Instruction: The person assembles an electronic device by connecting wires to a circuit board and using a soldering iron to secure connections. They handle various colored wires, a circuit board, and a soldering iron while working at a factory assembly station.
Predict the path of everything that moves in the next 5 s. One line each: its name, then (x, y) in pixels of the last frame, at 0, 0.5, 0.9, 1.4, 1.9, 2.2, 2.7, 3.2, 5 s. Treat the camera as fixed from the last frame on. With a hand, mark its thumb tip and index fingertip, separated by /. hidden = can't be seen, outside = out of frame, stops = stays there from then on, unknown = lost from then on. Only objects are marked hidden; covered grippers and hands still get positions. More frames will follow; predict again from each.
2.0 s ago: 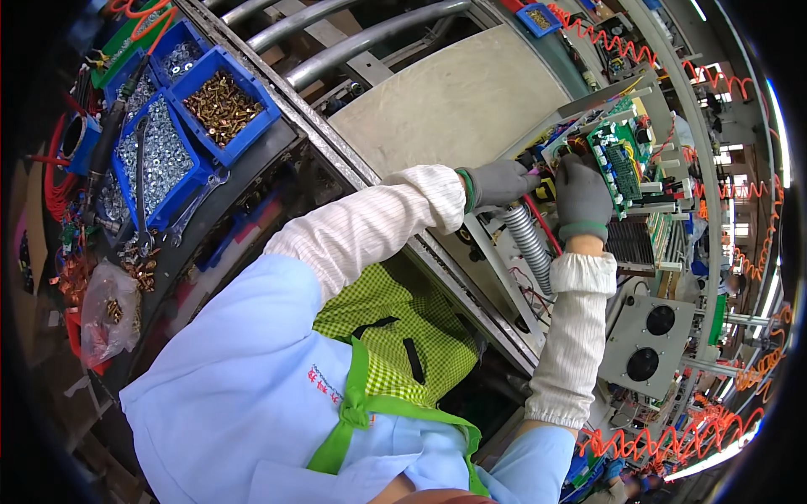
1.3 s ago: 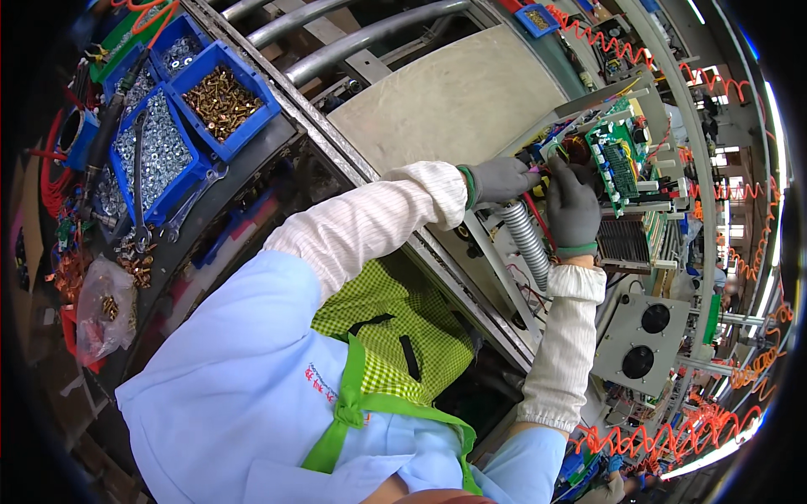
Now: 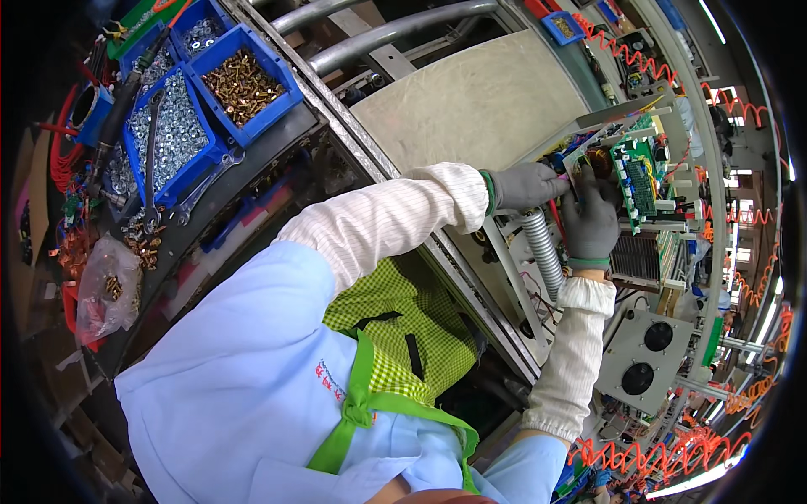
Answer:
long red cable with purple ends: (556, 217) (556, 219) (556, 215) (544, 198) (538, 200) (543, 205) (547, 209) stops
left hand: (565, 188)/(555, 194) (567, 190)/(556, 196) (574, 185)/(559, 202) (549, 154)/(551, 157) (546, 174)/(551, 166) (546, 182)/(555, 171) (544, 185)/(551, 182) (539, 196)/(559, 187) (561, 177)/(566, 179)
right hand: (572, 193)/(588, 168) (572, 190)/(577, 171) (564, 185)/(574, 170) (566, 184)/(571, 172) (563, 181)/(570, 170) (565, 182)/(572, 171) stops

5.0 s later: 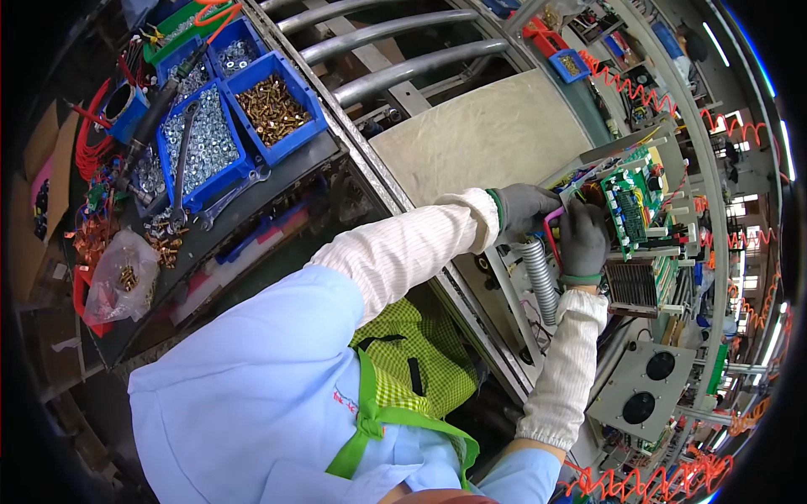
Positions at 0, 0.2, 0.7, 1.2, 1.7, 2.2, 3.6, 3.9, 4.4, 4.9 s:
left hand: (560, 209)/(566, 211) (562, 206)/(567, 211) (546, 225)/(551, 220) (555, 209)/(558, 216) (543, 209)/(546, 206) (551, 200)/(554, 209) (553, 201)/(557, 210) (555, 196)/(556, 206) (553, 198)/(559, 206) (555, 203)/(561, 210)
right hand: (569, 214)/(575, 202) (568, 215)/(574, 203) (574, 211)/(577, 204) (567, 207)/(574, 209) (561, 194)/(567, 194) (562, 208)/(567, 208) (570, 200)/(577, 205) stops

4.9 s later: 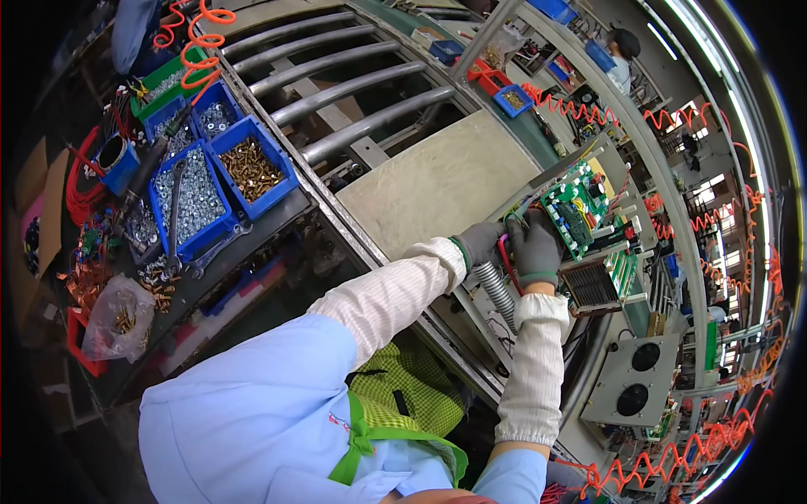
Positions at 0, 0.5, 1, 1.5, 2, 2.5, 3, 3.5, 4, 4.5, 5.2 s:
long red cable with purple ends: (507, 262) (509, 263) (508, 263) (505, 261) (506, 264) (505, 262) (508, 287) (504, 294) stops
left hand: (508, 228)/(514, 234) (512, 236)/(513, 242) (507, 249)/(507, 245) (507, 253)/(507, 241) (512, 234)/(510, 239) (506, 222)/(510, 232) (498, 236)/(498, 235) (510, 195)/(514, 198) (532, 331)/(527, 317) (587, 322)/(570, 302) (590, 307)/(572, 299)
right hand: (515, 221)/(527, 223) (517, 222)/(531, 224) (517, 224)/(528, 229) (518, 220)/(527, 225) (515, 220)/(527, 221) (515, 224)/(524, 223) (568, 278)/(568, 277) (569, 333)/(575, 327) (555, 307)/(555, 297) stops

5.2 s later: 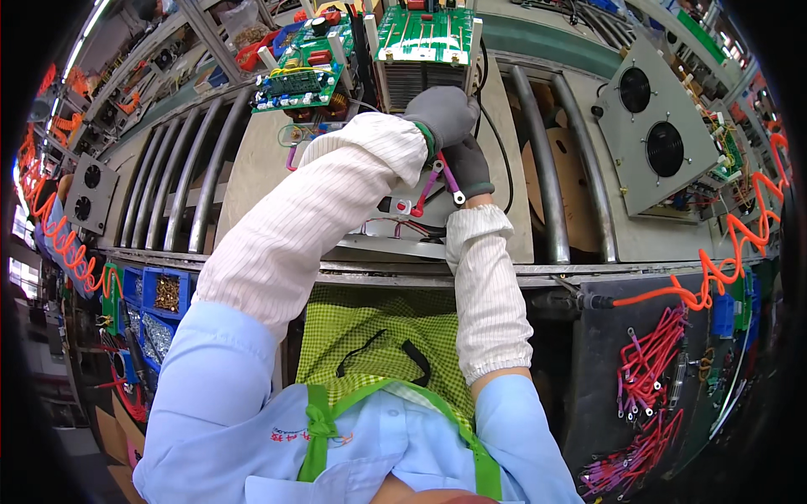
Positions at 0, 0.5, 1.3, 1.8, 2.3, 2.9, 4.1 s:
left hand: (476, 103)/(455, 116) (469, 108)/(471, 95) (458, 108)/(457, 102) (463, 109)/(461, 106) (468, 110)/(463, 107) (422, 122)/(416, 106) (444, 127)/(436, 115)
right hand: (445, 136)/(443, 127) (447, 131)/(438, 125) (448, 128)/(438, 125) (450, 133)/(441, 118) (454, 128)/(446, 120) (449, 127)/(439, 126) (473, 119)/(438, 118)

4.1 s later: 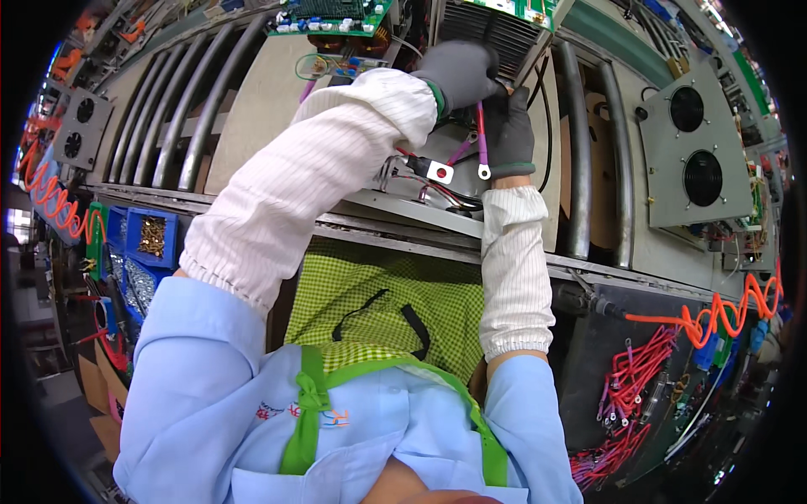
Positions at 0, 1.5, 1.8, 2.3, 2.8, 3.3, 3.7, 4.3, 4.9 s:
left hand: (492, 88)/(484, 73) (499, 99)/(459, 74) stops
right hand: (527, 88)/(486, 77) (485, 97)/(477, 90) (488, 104)/(487, 97) (486, 99)/(483, 95) (505, 99)/(489, 90) (483, 102)/(483, 96) (484, 101)/(480, 95) (492, 103)/(478, 92) (495, 104)/(485, 95)

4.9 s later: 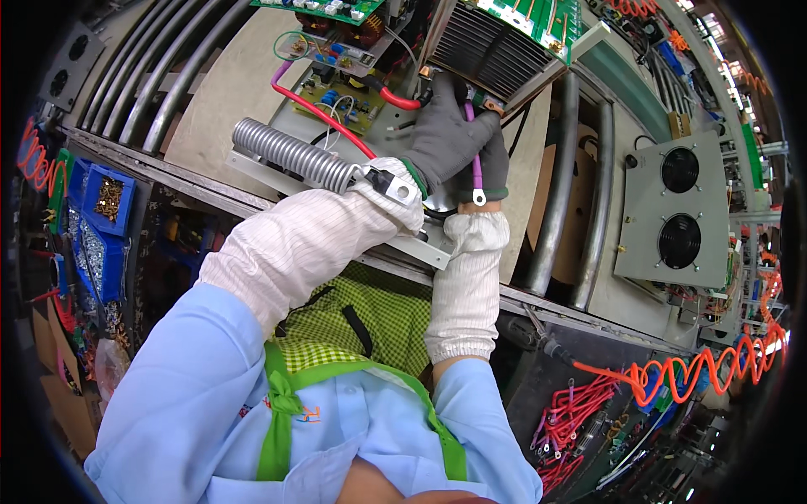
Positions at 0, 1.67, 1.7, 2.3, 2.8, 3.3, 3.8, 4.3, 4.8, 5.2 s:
long red cable with purple ends: (335, 125) (378, 152) (384, 149) (413, 110) (444, 123) (469, 135) (464, 124) (464, 139) (389, 112) (389, 112)
short purple-sleeved wire with ring terminal: (475, 156) (475, 156) (475, 156) (475, 156) (432, 153) (400, 151) (404, 143) (402, 148) (430, 122) (430, 122)
left hand: (494, 117)/(456, 85) (367, 159)/(369, 145) (371, 158)/(370, 143) (413, 131)/(399, 110) (452, 136)/(452, 128) (459, 136)/(460, 128) (459, 137)/(467, 130) (468, 158)/(474, 119) (453, 186)/(452, 200) (447, 120)/(458, 135)
right hand: (480, 121)/(472, 110) (506, 113)/(493, 105) (507, 114)/(494, 105) (497, 113)/(480, 102) (483, 120)/(464, 98) (460, 118)/(466, 101) (453, 121)/(457, 105) (489, 115)/(468, 105) (487, 114)/(469, 103) (487, 106)/(469, 111)

